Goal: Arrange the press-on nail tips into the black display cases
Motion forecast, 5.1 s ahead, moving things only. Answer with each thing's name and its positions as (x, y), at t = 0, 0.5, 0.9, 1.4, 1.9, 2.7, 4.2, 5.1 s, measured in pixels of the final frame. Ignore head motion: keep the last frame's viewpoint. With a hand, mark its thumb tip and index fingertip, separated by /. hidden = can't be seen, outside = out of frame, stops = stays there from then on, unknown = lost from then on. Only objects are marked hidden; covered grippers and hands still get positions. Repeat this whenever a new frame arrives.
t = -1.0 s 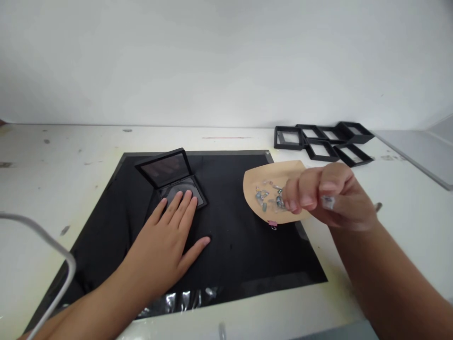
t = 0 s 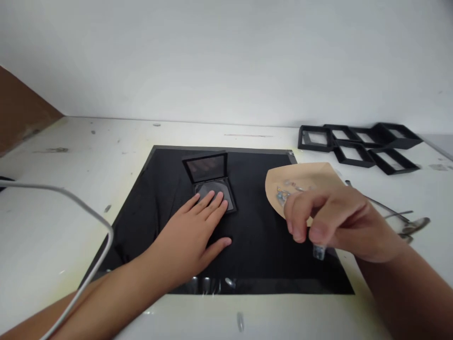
black hinged display case: (210, 182) (232, 196) stops
small pale blue nail tip: (319, 252) (265, 263) (249, 299) (231, 231) (224, 202) (223, 200) (227, 201) (228, 206)
glossy blue-grey nail tip: hidden hidden hidden hidden hidden hidden (323, 169) (318, 201)
left hand: (230, 237)/(228, 203) (257, 269)/(257, 226) (252, 291)/(255, 284) (217, 202)/(225, 202) (222, 205)/(223, 203) (222, 203)/(225, 195) (221, 202)/(227, 201) (225, 205)/(222, 206)
right hand: (320, 242)/(316, 251) (268, 251)/(262, 264) (255, 291)/(248, 300) (304, 178)/(302, 176) (293, 192)/(293, 190) (296, 186)/(291, 188) (321, 176)/(320, 177) (319, 206)/(319, 215)

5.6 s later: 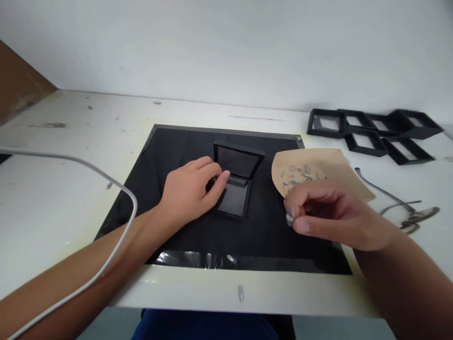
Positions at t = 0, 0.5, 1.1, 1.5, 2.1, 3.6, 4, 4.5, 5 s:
glossy blue-grey nail tip: (290, 217) (278, 271) (254, 228) (255, 226) (252, 230) (234, 204) (231, 206) (232, 199) (232, 186)
left hand: (225, 172)/(217, 183) (255, 257)/(276, 260) (257, 240)/(244, 235) (250, 239)/(241, 236) (260, 249)/(253, 213) (225, 188)/(223, 174) (224, 187)/(227, 179) (225, 187)/(227, 177) (225, 186)/(223, 176)
right hand: (289, 225)/(298, 226) (277, 288)/(288, 281) (249, 225)/(261, 226) (252, 229)/(246, 216) (249, 217)/(256, 241) (245, 199)/(246, 200) (237, 206)/(234, 206) (238, 198)/(231, 196) (236, 201)/(233, 192)

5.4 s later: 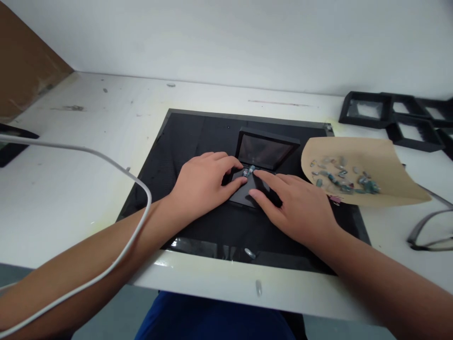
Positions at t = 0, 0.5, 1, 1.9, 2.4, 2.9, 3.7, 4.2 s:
left hand: (242, 177)/(239, 170) (241, 181)/(234, 183) (240, 179)/(233, 182) (243, 173)/(232, 180) (245, 171)/(233, 180) (245, 172)/(233, 180) stops
right hand: (253, 188)/(255, 172) (251, 189)/(250, 170) (249, 195)/(250, 174) (332, 154)/(361, 185) unknown

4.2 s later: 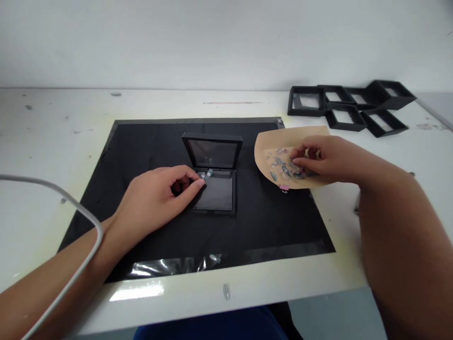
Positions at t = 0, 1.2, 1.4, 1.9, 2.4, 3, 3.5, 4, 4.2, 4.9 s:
right hand: (294, 161)/(293, 161) (311, 141)/(314, 137) (303, 149)/(301, 146) (286, 174)/(289, 172) (283, 168)/(287, 171) (289, 163)/(290, 162) (278, 172)/(286, 173) unknown

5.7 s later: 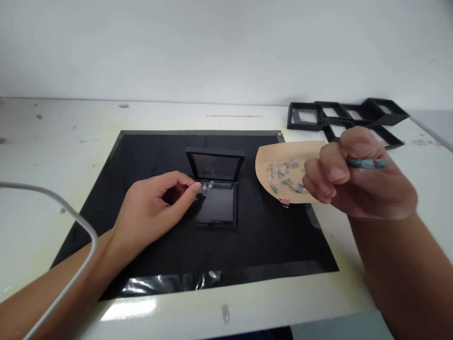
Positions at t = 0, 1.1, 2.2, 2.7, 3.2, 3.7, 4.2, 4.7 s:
teal patterned nail tip: (367, 163) (219, 233) (217, 242) (220, 237) (226, 206) (225, 199) (222, 191) (221, 194)
left hand: (201, 185)/(194, 191) (215, 238)/(222, 249) (210, 258)/(222, 263) (211, 252)/(221, 259) (205, 194)/(204, 181) (209, 201)/(210, 184) (204, 196)/(208, 188) (204, 195)/(198, 193)
right hand: (340, 169)/(352, 165) (225, 232)/(209, 232) (223, 236)/(199, 238) (225, 240)/(200, 232) (227, 211)/(216, 197) (226, 203)/(222, 188) (226, 196)/(222, 191) (224, 205)/(223, 205)

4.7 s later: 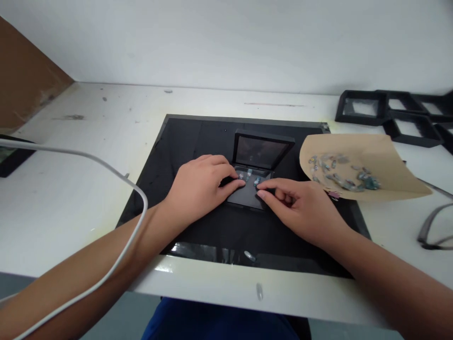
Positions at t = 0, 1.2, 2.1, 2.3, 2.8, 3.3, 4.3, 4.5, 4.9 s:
left hand: (240, 180)/(233, 178) (241, 183)/(235, 182) (251, 187)/(247, 179) (256, 191)/(246, 184) (257, 196)/(252, 186) (260, 194)/(253, 178) (248, 181)/(245, 170) (247, 181)/(246, 166) (247, 181)/(245, 163)
right hand: (261, 192)/(257, 192) (262, 190)/(261, 177) (262, 191)/(258, 185) (262, 193)/(258, 186) (269, 193)/(259, 194) (268, 192)/(257, 184) (269, 199)/(259, 189) (327, 158)/(315, 155) unknown

